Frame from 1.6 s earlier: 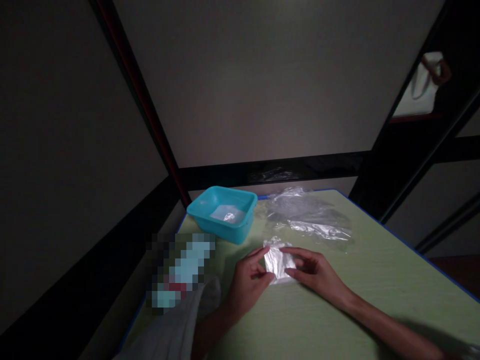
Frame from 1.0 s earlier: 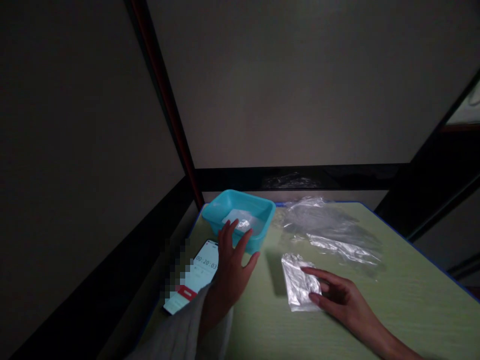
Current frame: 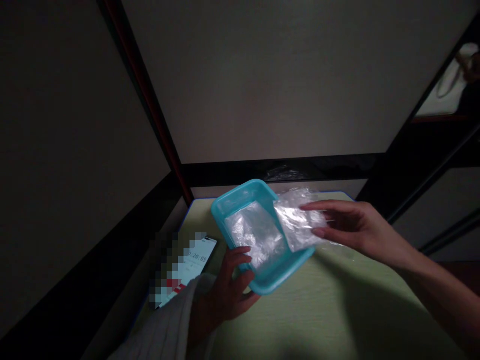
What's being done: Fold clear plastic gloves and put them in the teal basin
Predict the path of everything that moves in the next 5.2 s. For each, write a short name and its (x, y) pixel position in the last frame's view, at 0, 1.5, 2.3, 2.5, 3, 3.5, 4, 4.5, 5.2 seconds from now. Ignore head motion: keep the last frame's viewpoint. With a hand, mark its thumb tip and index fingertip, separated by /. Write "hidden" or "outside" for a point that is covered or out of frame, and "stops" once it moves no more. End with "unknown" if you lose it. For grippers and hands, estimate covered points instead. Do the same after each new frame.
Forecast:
folded clear plastic glove: (299, 224) (273, 238) (254, 236) (255, 238) (256, 237) (257, 239) (254, 237) stops
right hand: (311, 231)/(298, 212) (280, 233)/(268, 233) (268, 251)/(257, 237) (278, 245)/(269, 244) (273, 245)/(264, 242) (275, 241)/(268, 245) (268, 237)/(251, 231) (270, 243)/(257, 235) (271, 249)/(260, 240)

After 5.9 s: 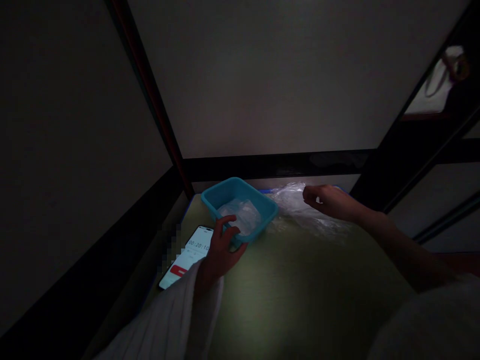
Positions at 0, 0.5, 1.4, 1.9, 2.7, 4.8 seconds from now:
clear plastic glove: hidden (304, 211) (297, 202) (275, 252) (284, 269) (275, 265)
left hand: (243, 237)/(241, 234) (240, 228)/(236, 225) (251, 252)/(257, 246) (256, 237)/(257, 238) (268, 260)/(261, 257) (271, 269)/(271, 234)
right hand: (308, 200)/(306, 204) (305, 217)/(303, 214) (307, 186)/(305, 187) (286, 265)/(272, 257) (297, 245)/(301, 240) (317, 242)/(296, 217)

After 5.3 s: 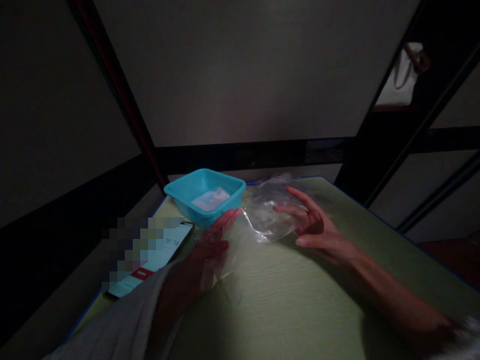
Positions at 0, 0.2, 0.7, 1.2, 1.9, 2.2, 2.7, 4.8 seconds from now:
clear plastic glove: (251, 232) (249, 230) (269, 249) (268, 265) (255, 267) (259, 268) (258, 266) (284, 285)
left hand: (230, 240)/(235, 214) (226, 237)/(230, 207) (233, 248)/(239, 215) (237, 255)/(235, 222) (221, 231)/(212, 217) (246, 271)/(254, 260) (264, 285)/(258, 245) (285, 359)/(290, 326)
right hand: (295, 236)/(283, 189) (284, 221)/(284, 202) (301, 202)/(298, 197) (305, 256)/(284, 214) (263, 307)/(243, 255) (256, 317)/(241, 255) (262, 312)/(248, 247) (304, 205)/(312, 201)

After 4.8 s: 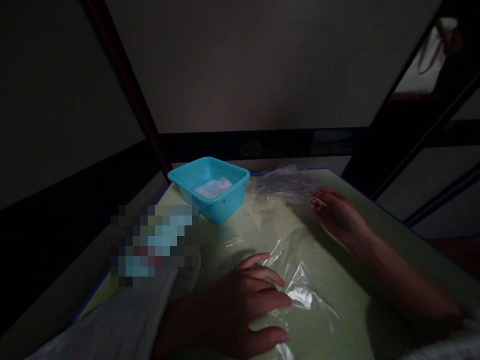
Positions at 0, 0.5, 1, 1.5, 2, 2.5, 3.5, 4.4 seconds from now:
clear plastic glove: (289, 272) (280, 276) (281, 283) (287, 283) (286, 282) (287, 281) (284, 275) (288, 270)
left hand: (289, 339)/(294, 310) outside/(318, 326) outside (245, 245)/(250, 237) (236, 233)/(236, 238) (247, 228)/(251, 217) (242, 243)/(250, 229) (280, 323)/(296, 303)
right hand: (311, 196)/(320, 191) (271, 253)/(255, 255) (257, 278)/(237, 246) (272, 246)/(261, 220) (270, 268)/(258, 251) (273, 242)/(272, 249) (300, 215)/(299, 219) (328, 248)/(334, 245)

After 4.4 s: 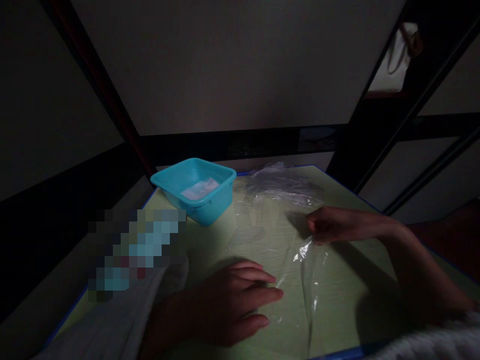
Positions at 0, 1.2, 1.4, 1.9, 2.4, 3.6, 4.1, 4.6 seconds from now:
clear plastic glove: (277, 268) (266, 268) (268, 270) (271, 273) (275, 274) (276, 276) (282, 264) (280, 268)
left hand: (270, 323)/(285, 300) outside/(305, 346) (259, 289)/(273, 274) (261, 290)/(265, 287) (235, 243)/(245, 233) (245, 228)/(243, 221) (253, 246)/(263, 233) (262, 258)/(274, 244)
right hand: (315, 243)/(320, 239) (272, 216)/(274, 214) (276, 209)/(277, 208) (274, 216)/(267, 219) (282, 217)/(270, 216) (272, 231)/(277, 241) unknown

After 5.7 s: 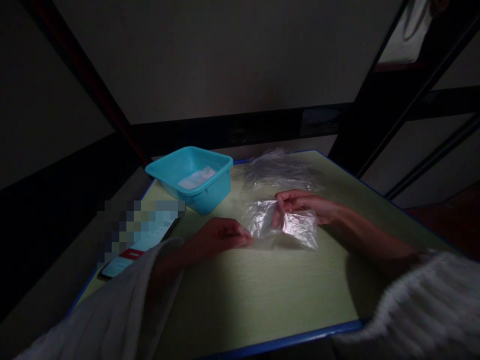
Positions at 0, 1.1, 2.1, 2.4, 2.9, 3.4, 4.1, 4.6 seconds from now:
clear plastic glove: (281, 222) (264, 215) (264, 220) (264, 220) (266, 225) (265, 226) (266, 220) (278, 231)
left hand: (250, 243)/(248, 242) (242, 217)/(232, 218) (244, 229)/(233, 213) (251, 227)/(241, 213) (252, 222)/(245, 219) (252, 232)/(256, 225) (248, 227)/(249, 205) (247, 265)/(272, 263)
right hand: (281, 209)/(285, 211) (285, 223)/(283, 197) (278, 223)/(278, 206) (277, 222)/(278, 206) (278, 224)/(276, 212) (278, 227)/(273, 211) (283, 210)/(279, 195) (319, 199)/(286, 180)

